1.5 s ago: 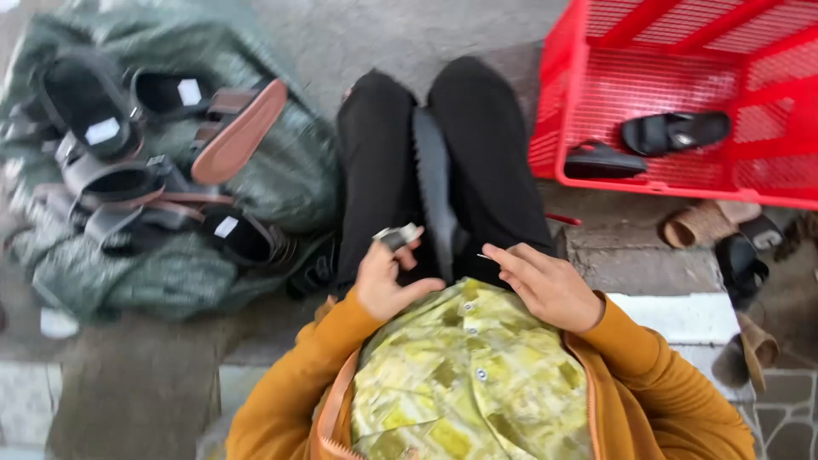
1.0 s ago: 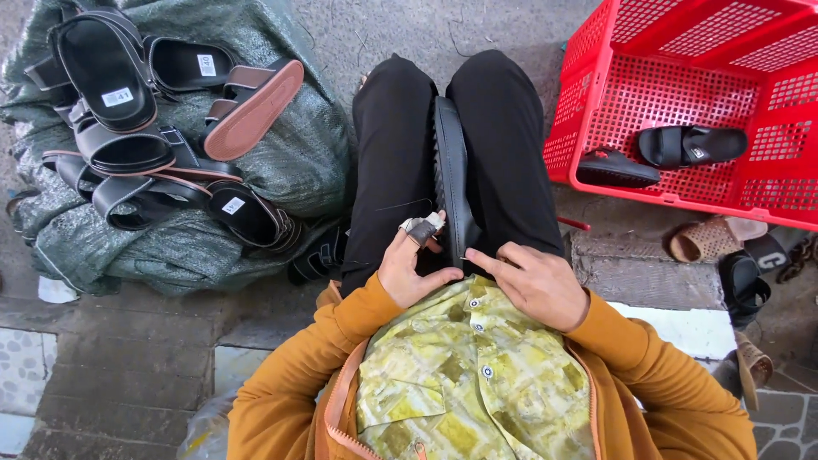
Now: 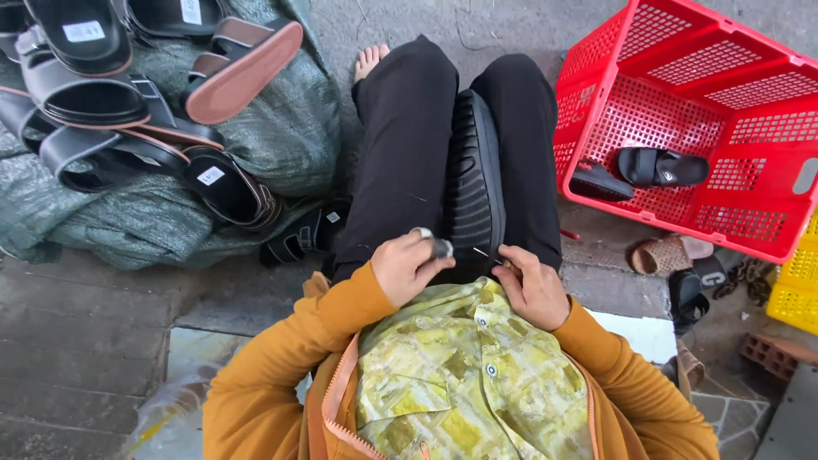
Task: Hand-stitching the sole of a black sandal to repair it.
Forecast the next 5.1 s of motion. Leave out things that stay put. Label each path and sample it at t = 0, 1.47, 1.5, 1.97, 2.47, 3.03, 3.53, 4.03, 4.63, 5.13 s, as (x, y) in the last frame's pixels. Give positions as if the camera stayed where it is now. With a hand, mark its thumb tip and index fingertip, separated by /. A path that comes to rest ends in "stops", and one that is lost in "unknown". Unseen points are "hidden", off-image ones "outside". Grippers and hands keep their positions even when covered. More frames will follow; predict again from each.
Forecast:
black sandal with ridged sole: (474, 179) (490, 180) (490, 180) (490, 180) (482, 185) (472, 183) (487, 193) (515, 173) (534, 188) (531, 192)
wooden-handled stitching awl: (496, 259) (487, 264) (488, 264) (481, 259) (474, 254) (479, 254) (518, 263) (551, 248) (559, 266) (553, 268)
small dark thread spool: hidden hidden hidden hidden hidden hidden hidden (332, 206) (365, 200) (367, 189)
left hand: (454, 264)/(442, 258) (415, 242)/(454, 199) (401, 247)/(455, 200) (412, 227)/(453, 202) (450, 283)/(444, 262) outside unknown
right hand: (498, 272)/(502, 249) (490, 292)/(460, 281) (486, 301)/(450, 286) (449, 287)/(450, 273) (473, 245)/(469, 244) (486, 269)/(487, 250) (525, 283)/(528, 254) (556, 272)/(559, 235) (564, 284)/(570, 253) (554, 278)/(563, 264)

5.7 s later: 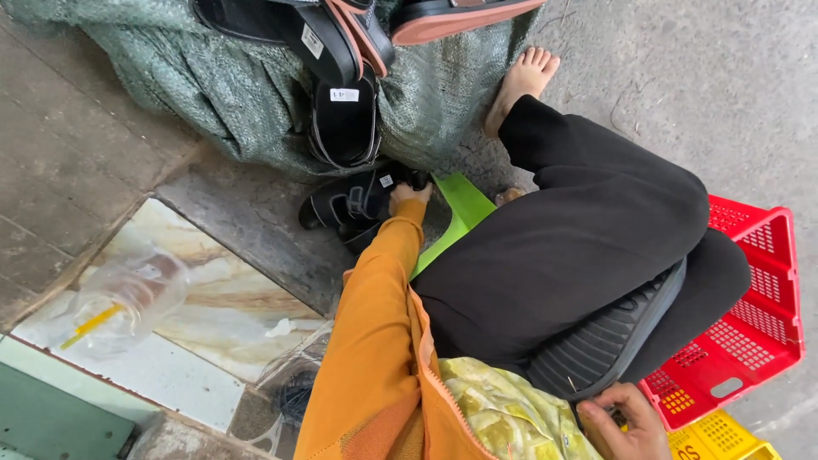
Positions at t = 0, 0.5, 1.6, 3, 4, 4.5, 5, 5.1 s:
black sandal with ridged sole: (610, 335) (607, 330) (619, 315) (730, 357) (801, 416) stops
wooden-handled stitching awl: (588, 406) (587, 398) (558, 368) (577, 353) (708, 433) (686, 397) (665, 361) hidden
black sewing thread: hidden hidden hidden (537, 282) (484, 273) (611, 389) hidden hidden
small dark thread spool: (418, 180) hidden (278, 191) (278, 191) hidden hidden hidden hidden
left hand: (430, 184)/(413, 194) (337, 274)/(330, 253) (141, 358)/(192, 254) (552, 335)/(555, 319) (383, 172)/(374, 170) (241, 146)/(354, 147) outside (194, 44)/(163, 12)
right hand: (587, 413)/(598, 412) (586, 406)/(595, 403) (556, 388)/(567, 371) (573, 362)/(586, 351) (722, 425)/(752, 393) (679, 405)/(698, 378) (657, 390)/(668, 363) (627, 413)/(623, 386)

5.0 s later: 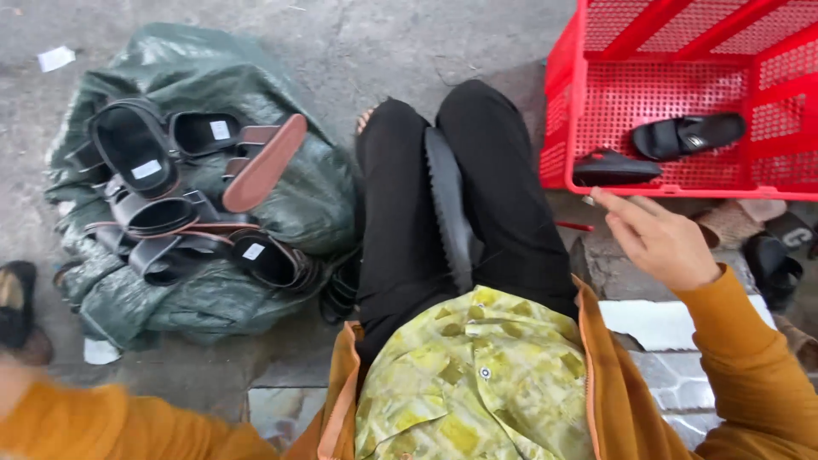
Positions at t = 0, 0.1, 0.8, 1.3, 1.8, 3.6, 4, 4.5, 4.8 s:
black sandal with ridged sole: (449, 208) (449, 208) (437, 185) (427, 195) (440, 201) (439, 192) (439, 192) (440, 203) (448, 200)
wooden-handled stitching awl: (589, 199) hidden hidden hidden (498, 280) hidden (516, 287) (508, 279) (503, 274)
black sewing thread: hidden hidden hidden hidden (381, 273) (393, 265) (392, 256) (387, 261) (384, 263)
left hand: (91, 315)/(84, 312) (142, 306)/(129, 305) (480, 280)/(456, 231) (480, 285)/(464, 241) (461, 297)/(464, 285) (469, 285)/(456, 296) (475, 293)/(469, 289) (459, 298)/(430, 251) (475, 302)/(446, 242)
right hand: (612, 226)/(593, 198) (608, 269)/(587, 250) (507, 264)/(470, 253) (504, 277)/(469, 255) (500, 289)/(497, 267) (694, 225)/(674, 208) (496, 301)/(496, 299) (760, 251)/(747, 237) (515, 284)/(498, 254)

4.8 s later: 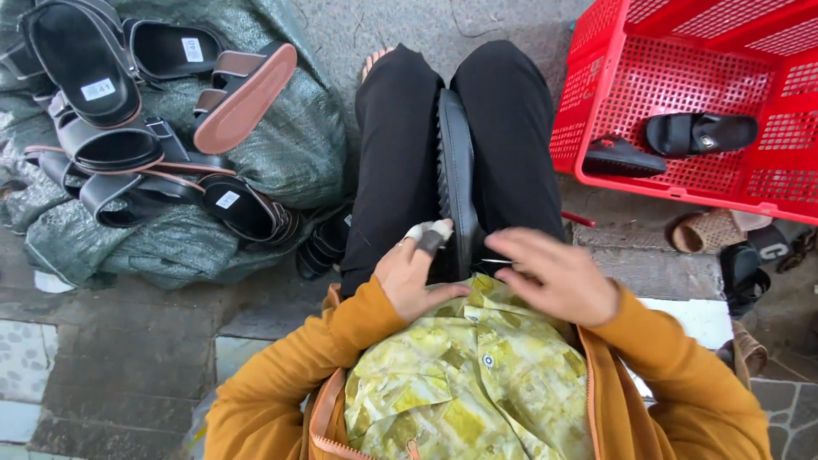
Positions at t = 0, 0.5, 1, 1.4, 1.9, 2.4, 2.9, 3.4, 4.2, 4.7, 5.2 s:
wooden-handled stitching awl: (504, 262) (494, 274) hidden hidden hidden (509, 290) (512, 263) (501, 265) (484, 267) (494, 268) (502, 269)
black sewing thread: (376, 245) (370, 250) (495, 233) hidden hidden hidden (412, 205) (404, 212) (388, 233) (378, 248) (380, 247)
left hand: (474, 292)/(448, 225) (472, 274)/(458, 222) (473, 271)/(449, 217) (470, 271)/(441, 211) (433, 279)/(423, 286) (422, 156)/(443, 205) (471, 281)/(455, 229) (475, 280)/(458, 235) (465, 275)/(460, 250) (472, 298)/(460, 298) (474, 289)/(452, 296)
right hand: (514, 273)/(501, 241) (479, 282)/(472, 283) (524, 252)/(524, 219) (609, 325)/(595, 307) (534, 281)/(525, 246) (494, 291)/(480, 283) (516, 273)/(481, 257) (512, 275)/(481, 255) (501, 277)/(489, 262) (519, 289)/(502, 273) (519, 280)/(502, 264)

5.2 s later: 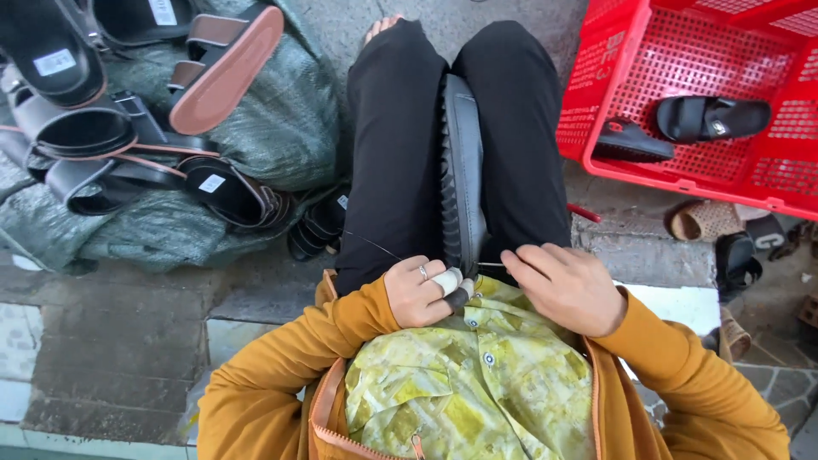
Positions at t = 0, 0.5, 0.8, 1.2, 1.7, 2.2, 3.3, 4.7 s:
wooden-handled stitching awl: (501, 264) (503, 264) (505, 264) (507, 264) (498, 265) (489, 267) hidden (485, 260)
black sewing thread: (373, 243) hidden hidden hidden (387, 198) hidden (370, 243) hidden
left hand: (473, 295)/(450, 299) (447, 282)/(442, 278) (429, 179)/(444, 222) (466, 274)/(447, 224) (479, 280)/(465, 234) (460, 273)/(462, 263) (464, 284)/(436, 268) (473, 288)/(449, 279)
right hand: (518, 276)/(501, 260) (549, 285)/(528, 241) (498, 297)/(485, 291) (515, 273)/(484, 257) (504, 275)/(484, 254) (496, 277)/(494, 260) (555, 272)/(531, 240) (497, 274)/(490, 253)

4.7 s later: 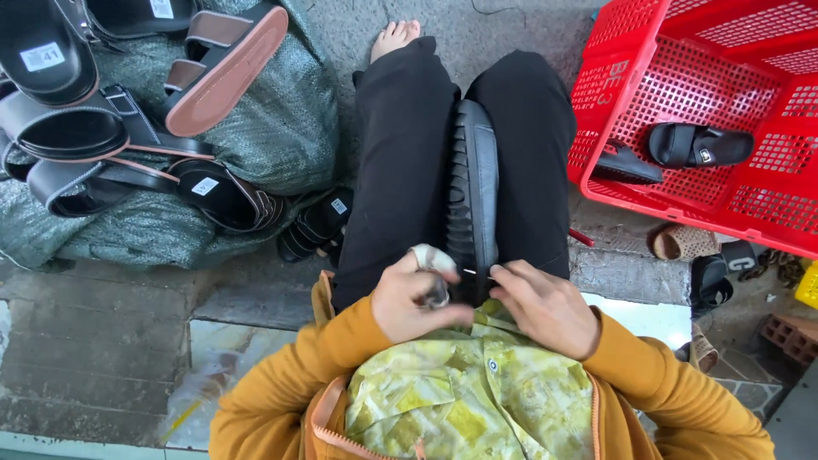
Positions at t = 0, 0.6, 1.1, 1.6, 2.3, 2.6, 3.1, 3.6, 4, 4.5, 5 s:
wooden-handled stitching awl: (486, 275) (502, 281) (518, 287) (515, 285) (511, 281) (519, 276) (488, 276) (501, 287) (513, 297) (528, 310) (503, 279)
black sewing thread: hidden (385, 254) (382, 255) (504, 279) (514, 144) (514, 145) (518, 154) (512, 274) (386, 255) (554, 265) hidden
left hand: (475, 305)/(451, 294) (480, 298)/(490, 288) (479, 302)/(470, 302) (470, 304)/(445, 272) (430, 178)/(392, 147) (475, 297)/(462, 243) (477, 305)/(457, 282) (493, 297)/(489, 262) (473, 304)/(469, 308) (455, 280)/(460, 294) (450, 239)/(428, 192)
right hand: (497, 288)/(491, 268) (536, 310)/(511, 291) (551, 296)/(534, 279) (695, 243)/(683, 224) (518, 291)/(483, 273) (520, 284)/(484, 269) (498, 287)/(490, 272) (562, 293)/(523, 268) (550, 301)/(534, 292) (519, 316)/(504, 295) (524, 287)/(489, 270)

